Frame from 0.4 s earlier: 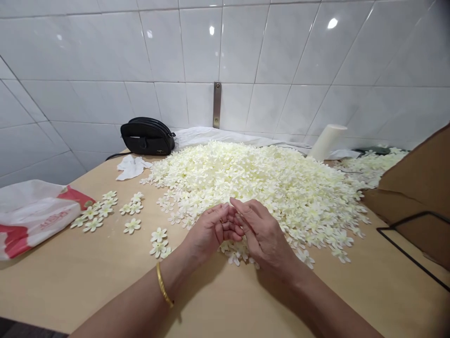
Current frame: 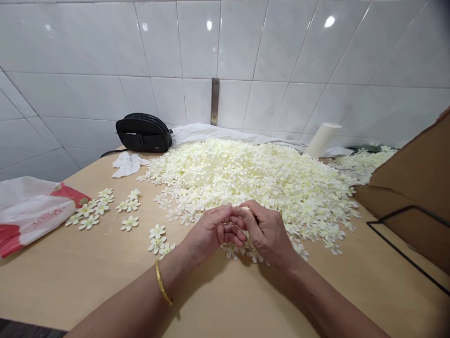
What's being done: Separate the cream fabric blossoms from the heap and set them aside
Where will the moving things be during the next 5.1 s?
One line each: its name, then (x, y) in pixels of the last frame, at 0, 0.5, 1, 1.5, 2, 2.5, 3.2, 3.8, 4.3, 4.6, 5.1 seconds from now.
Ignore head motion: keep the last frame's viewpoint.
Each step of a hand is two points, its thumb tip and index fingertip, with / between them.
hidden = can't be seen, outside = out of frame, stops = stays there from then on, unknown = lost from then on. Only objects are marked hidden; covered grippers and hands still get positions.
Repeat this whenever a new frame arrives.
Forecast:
cream fabric blossom stack: (243, 209) (234, 216) (234, 217) (225, 209) (233, 214) (234, 210) (233, 211) (232, 212) (232, 211) (231, 212) (232, 208)
left hand: (234, 206)/(244, 219) (239, 217)/(241, 216) (239, 222)/(237, 218) (226, 213)/(222, 209) (232, 207)/(235, 211) (233, 211)/(229, 212) (242, 217)/(233, 217) (238, 214)/(233, 216) (236, 214)/(232, 211) (234, 212)/(229, 211) (231, 207)/(231, 215)
right hand: (241, 212)/(237, 218) (238, 211)/(230, 199) (238, 210)/(229, 202) (248, 212)/(235, 194) (239, 212)/(236, 217) (241, 210)/(238, 209) (238, 213)/(240, 213) (239, 211)/(238, 214) (239, 210)/(236, 212) (247, 201)/(237, 199) (241, 210)/(251, 220)

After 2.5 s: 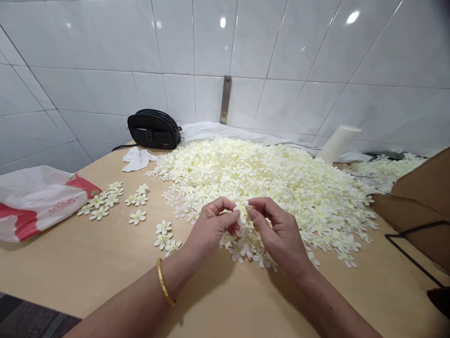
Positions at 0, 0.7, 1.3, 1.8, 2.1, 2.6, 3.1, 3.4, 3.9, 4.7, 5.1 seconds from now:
cream fabric blossom stack: (243, 211) (242, 212) (241, 213) (241, 212) (239, 213) (240, 209) (233, 221) (236, 209) (237, 214) stops
left hand: (243, 212)/(238, 212) (252, 220)/(242, 219) (248, 215)/(242, 218) (245, 216)/(241, 212) (244, 213)/(238, 212) (240, 208)/(240, 216) (240, 206)/(243, 222) (242, 209)/(240, 217) (242, 214)/(238, 214) (242, 209)/(236, 218) (240, 210)/(235, 215)
right hand: (250, 212)/(247, 211) (248, 215)/(250, 215) (248, 212)/(247, 216) (249, 211)/(246, 214) (257, 203)/(246, 200) (251, 212)/(261, 222) (252, 217)/(240, 213) (251, 217)/(236, 206) (248, 214)/(243, 212) (249, 217)/(244, 229) (252, 217)/(242, 219)

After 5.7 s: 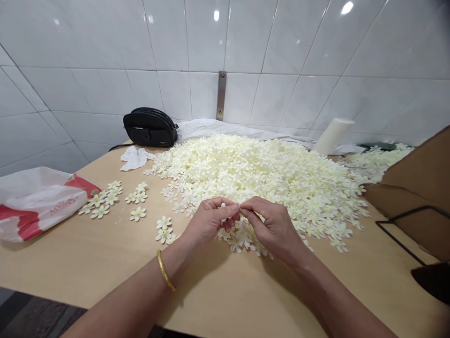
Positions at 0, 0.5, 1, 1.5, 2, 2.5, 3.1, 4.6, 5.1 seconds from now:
cream fabric blossom stack: (236, 208) (238, 208) (236, 209) (232, 208) (232, 208) (236, 186) hidden hidden hidden
left hand: (240, 206)/(237, 212) (239, 210)/(236, 209) (241, 215)/(234, 215) (239, 210)/(231, 214) (240, 208)/(231, 212) (242, 185)/(234, 188) (241, 192)/(242, 194) (244, 179)/(251, 185) (251, 193)/(254, 199)
right hand: (244, 211)/(237, 218) (248, 210)/(242, 218) (246, 209)/(240, 220) (271, 190)/(264, 196) (271, 189)/(264, 191) (269, 193)/(267, 202) (271, 190)/(267, 201) (260, 199)/(253, 191) (263, 202)/(254, 201)

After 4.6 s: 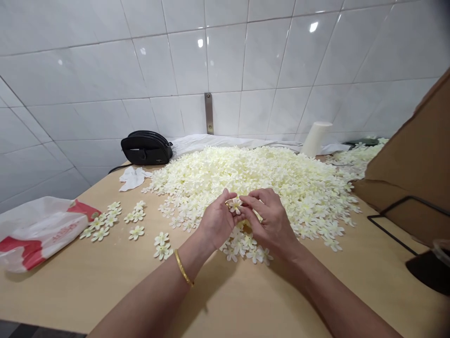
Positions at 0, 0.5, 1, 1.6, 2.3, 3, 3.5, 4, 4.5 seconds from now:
cream fabric blossom stack: (234, 205) (239, 201) (231, 212) (233, 215) (227, 214) (230, 215) (230, 212) (253, 195) (256, 206)
left hand: (231, 189)/(239, 194) (239, 201)/(243, 207) (236, 212)/(237, 214) (237, 218)/(229, 212) (230, 214)/(226, 219) (229, 211)/(228, 218) (230, 215)/(224, 216) (229, 213)/(222, 216) (227, 212)/(221, 216)
right hand: (247, 207)/(241, 199) (251, 209)/(242, 209) (242, 218)/(231, 217) (241, 213)/(239, 221) (236, 220)/(227, 219) (238, 217)/(232, 222) (237, 211)/(236, 219) (253, 194)/(253, 200) (247, 200)/(240, 198)

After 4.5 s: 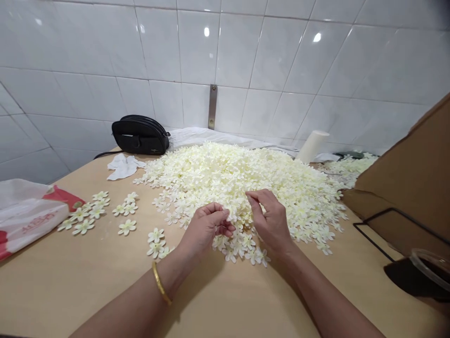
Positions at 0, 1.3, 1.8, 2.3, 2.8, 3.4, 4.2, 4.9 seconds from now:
cream fabric blossom stack: (261, 207) (250, 197) (250, 215) (255, 206) (221, 210) (228, 209) stops
left hand: (232, 212)/(225, 216) (222, 211)/(214, 210) (219, 208)/(210, 207) (219, 209)/(212, 208) (225, 214)/(221, 213) (229, 212)/(226, 212) (231, 213)/(229, 213) (227, 209)/(223, 212)
right hand: (251, 200)/(243, 198) (254, 197)/(248, 197) (241, 207)/(240, 213) (249, 200)/(247, 205) (232, 211)/(223, 208) (236, 211)/(230, 211) (237, 213)/(232, 218) (238, 210)/(234, 217)

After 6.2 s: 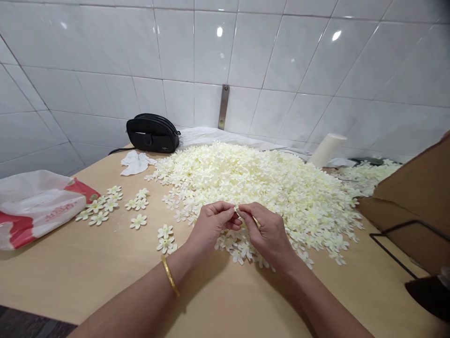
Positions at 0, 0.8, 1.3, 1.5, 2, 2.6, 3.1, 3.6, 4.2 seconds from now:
cream fabric blossom stack: (238, 211) (237, 216) (242, 213) (281, 208) (237, 212) (241, 214) (235, 209) (235, 210) (243, 209)
right hand: (245, 214)/(236, 213) (244, 214)/(240, 219) (253, 208)/(245, 209) (269, 198)/(261, 194) (244, 215)/(236, 212) (248, 215)/(242, 219) (244, 219)/(234, 212) (245, 219)/(233, 214) (252, 205)/(248, 208)

